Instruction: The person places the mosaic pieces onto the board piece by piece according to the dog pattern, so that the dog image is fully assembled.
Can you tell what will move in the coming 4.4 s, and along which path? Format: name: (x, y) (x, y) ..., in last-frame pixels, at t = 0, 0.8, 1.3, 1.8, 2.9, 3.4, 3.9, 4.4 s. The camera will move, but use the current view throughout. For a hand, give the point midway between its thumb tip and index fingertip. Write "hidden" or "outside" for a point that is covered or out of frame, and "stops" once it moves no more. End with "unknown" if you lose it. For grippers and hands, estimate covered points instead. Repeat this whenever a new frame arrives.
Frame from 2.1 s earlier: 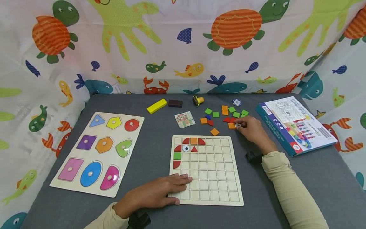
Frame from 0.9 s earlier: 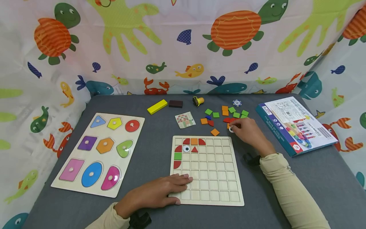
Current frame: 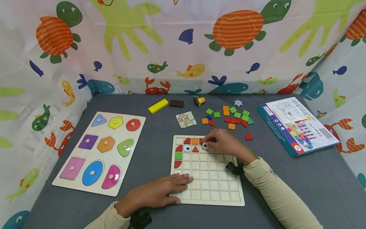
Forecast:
red quarter-circle tile: (212, 123) (212, 123) (212, 123) (212, 123) (212, 124) (202, 133) (190, 145) (187, 156)
right hand: (206, 143) (203, 146) (204, 140) (212, 125) (212, 123) (203, 131) (193, 143) (189, 154)

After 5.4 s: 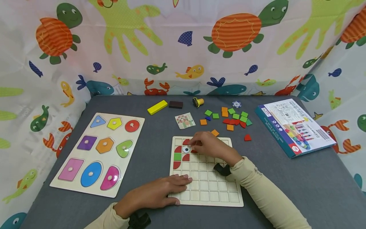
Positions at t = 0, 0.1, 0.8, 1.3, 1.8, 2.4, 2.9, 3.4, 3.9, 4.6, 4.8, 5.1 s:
red quarter-circle tile: (226, 121) (226, 121) (226, 121) (227, 121) (227, 120) (207, 132) (194, 148) (187, 164) stops
right hand: (192, 146) (195, 142) (222, 122) (225, 122) (226, 118) (207, 131) (194, 146) (186, 162) (184, 163) (202, 134) (210, 131) (215, 133)

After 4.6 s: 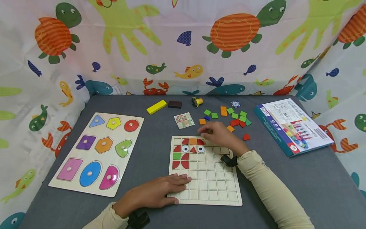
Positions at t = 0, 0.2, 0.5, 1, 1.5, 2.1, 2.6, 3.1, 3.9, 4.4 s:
orange square tile: (214, 132) (214, 132) (214, 133) (216, 131) (221, 132) (208, 144) (195, 163) stops
right hand: (201, 134) (209, 131) (214, 132) (216, 130) (220, 130) (208, 142) (195, 160) (192, 162) (201, 154) (223, 140)

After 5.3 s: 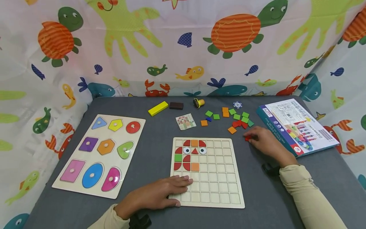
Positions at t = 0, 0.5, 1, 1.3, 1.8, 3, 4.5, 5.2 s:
red quarter-circle tile: (248, 138) (249, 136) (242, 137) (234, 136) (213, 145) (202, 158) stops
right hand: (247, 138) (247, 137) (240, 139) (231, 138) (213, 146) (201, 157) (238, 124) (237, 126)

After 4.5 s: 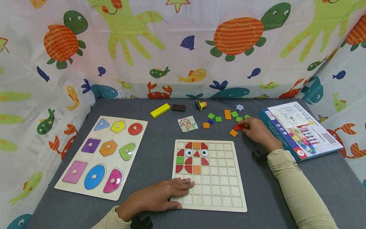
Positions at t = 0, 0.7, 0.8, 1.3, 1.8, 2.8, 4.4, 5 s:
red quarter-circle tile: (241, 127) (239, 130) (237, 133) (223, 147) (211, 164) (205, 169) stops
right hand: (240, 127) (239, 129) (237, 131) (224, 145) (212, 161) (205, 167) (239, 123) (245, 124)

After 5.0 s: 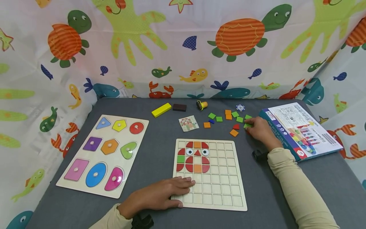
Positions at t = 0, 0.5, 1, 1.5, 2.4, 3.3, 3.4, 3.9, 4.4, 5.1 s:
green square tile: (248, 126) (236, 131) (217, 152) (201, 175) (199, 174) (199, 174) (199, 174) (199, 174) (199, 174) hidden
green square tile: (219, 119) (219, 119) (219, 119) (219, 119) (219, 119) (219, 118) (219, 120) (219, 123) (211, 143) (199, 183)
right hand: (245, 124) (236, 130) (217, 150) (202, 172) (202, 158) (219, 119) (218, 121) (219, 123) (213, 141) (198, 179)

